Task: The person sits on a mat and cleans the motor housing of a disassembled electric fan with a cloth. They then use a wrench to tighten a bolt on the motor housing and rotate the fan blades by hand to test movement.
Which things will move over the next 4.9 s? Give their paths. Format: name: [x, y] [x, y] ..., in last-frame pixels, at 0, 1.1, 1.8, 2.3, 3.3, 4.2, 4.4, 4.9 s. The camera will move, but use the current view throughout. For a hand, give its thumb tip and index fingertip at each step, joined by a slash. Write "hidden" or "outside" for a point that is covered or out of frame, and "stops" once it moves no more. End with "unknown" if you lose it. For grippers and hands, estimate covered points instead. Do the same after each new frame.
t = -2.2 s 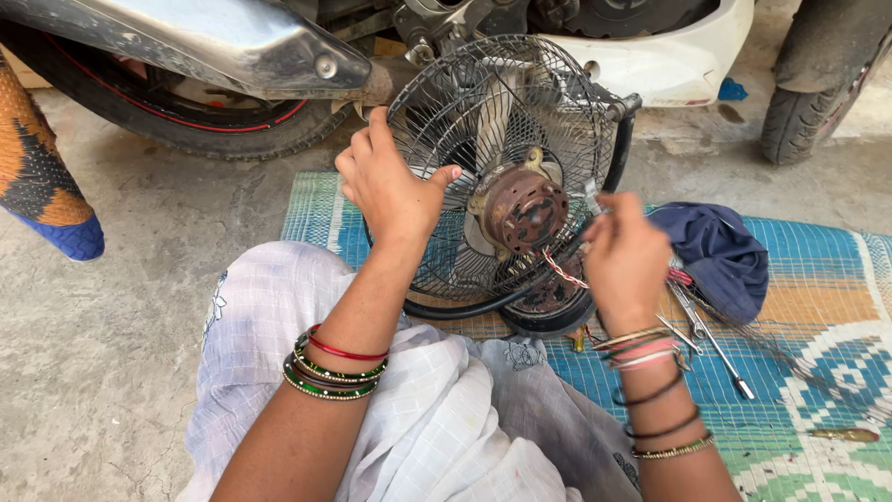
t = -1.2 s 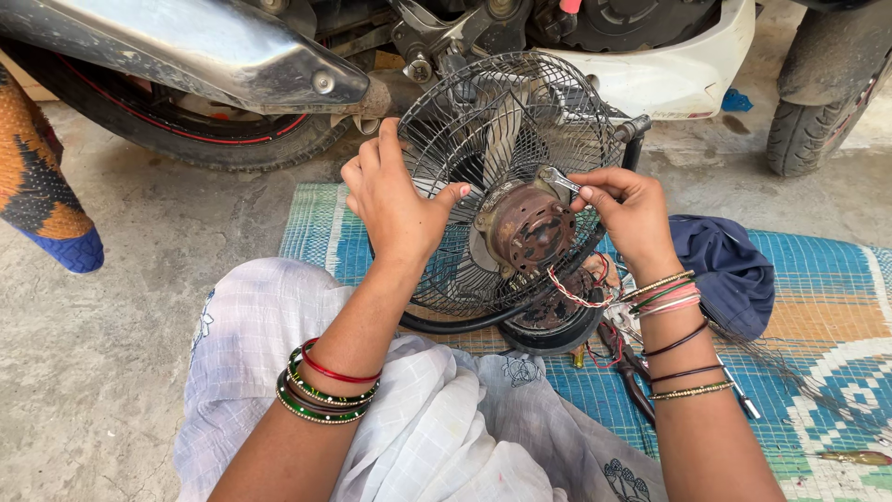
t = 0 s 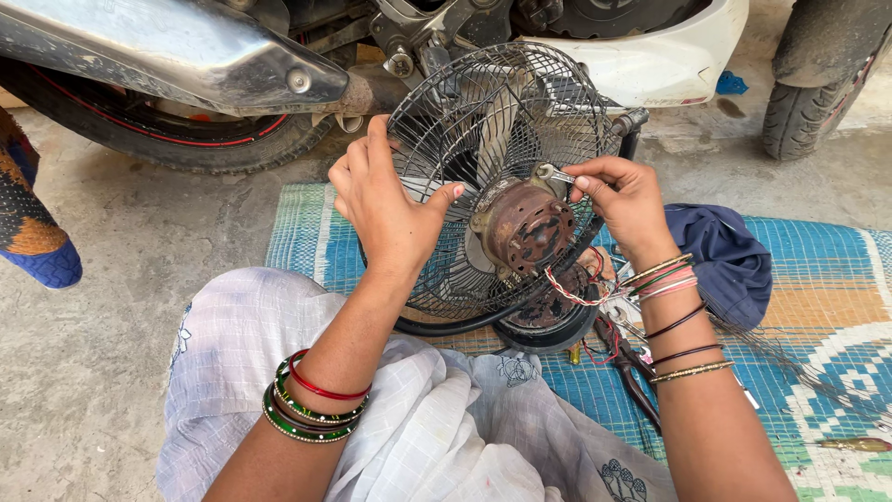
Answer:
black wire-cage electric table fan: [502, 184] [501, 188] [495, 185] [480, 187] [484, 189] [514, 196] [528, 202] [563, 213]
small silver open-end wrench: [560, 177] [547, 215] [508, 229] [481, 235] [497, 284] [564, 311] [580, 279] hidden
left hand: [461, 194]/[380, 116] [472, 191]/[398, 115] [466, 192]/[391, 114] [447, 190]/[360, 127] [451, 187]/[366, 122] [486, 200]/[406, 123] [500, 208]/[430, 128] [521, 212]/[478, 126]
right hand: [576, 180]/[567, 170] [576, 220]/[559, 209] [518, 232]/[516, 222] [494, 249]/[493, 243] [504, 295]/[490, 305] [568, 305]/[552, 316] [605, 272]/[596, 274] [626, 272]/[602, 261]

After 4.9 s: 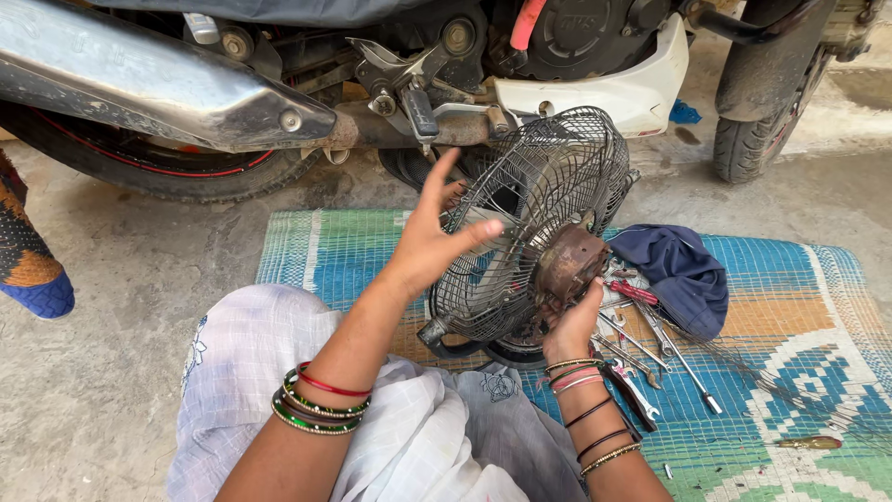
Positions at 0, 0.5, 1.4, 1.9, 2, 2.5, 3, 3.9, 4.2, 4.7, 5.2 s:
black wire-cage electric table fan: [537, 230] [549, 220] [520, 228] [527, 255] [523, 252] [517, 259] [491, 228] [495, 216] [491, 225] [479, 200] [505, 208]
left hand: [496, 229]/[455, 155] [490, 219]/[482, 183] [534, 295]/[443, 205] [564, 374]/[486, 292] [561, 367]/[489, 291] [564, 353]/[528, 303] [574, 369]/[518, 273] [529, 349]/[489, 237] [492, 284]/[436, 187] [482, 278]/[416, 178] [493, 315]/[469, 210]
right hand: [598, 282]/[576, 273] [631, 275]/[605, 250] [593, 224]/[558, 209] [570, 216]/[550, 218] [573, 209]/[542, 219] [537, 224]/[523, 201] [527, 196]/[515, 199] [601, 304]/[603, 286] [575, 315]/[592, 291] [596, 267]/[603, 240] [613, 276]/[642, 241]

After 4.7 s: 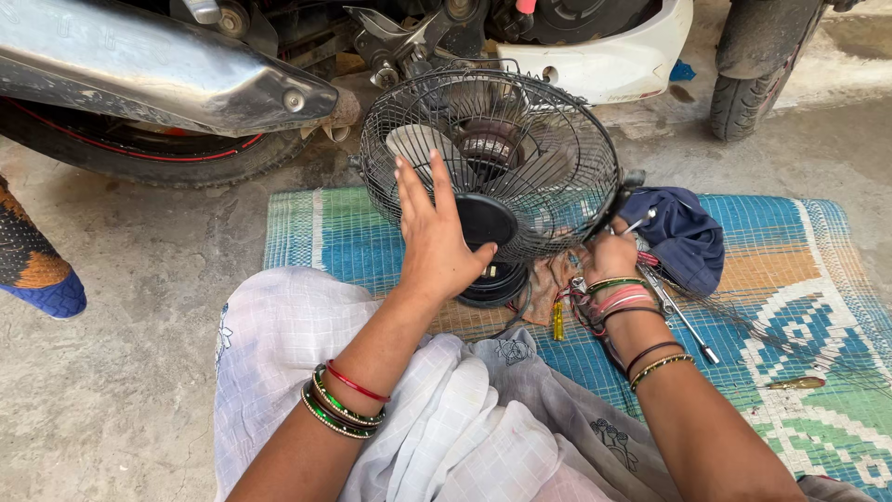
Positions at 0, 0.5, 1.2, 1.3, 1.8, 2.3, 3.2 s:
black wire-cage electric table fan: [491, 170] [511, 179] [512, 186] [513, 187] [513, 192] [499, 217] [501, 209]
small silver open-end wrench: [634, 226] [643, 213] [596, 244] [599, 242] [591, 236] [553, 247] [562, 248]
left hand: [494, 248]/[428, 149] [504, 284]/[480, 181] [495, 294]/[478, 188] [495, 294]/[477, 191] [489, 289]/[482, 196] [489, 278]/[495, 188] [476, 267]/[484, 175]
right hand: [596, 237]/[603, 210] [614, 244]/[642, 209] [593, 273]/[633, 211] [595, 273]/[636, 211] [594, 267]/[631, 205] [582, 277]/[582, 193] [605, 273]/[584, 189]

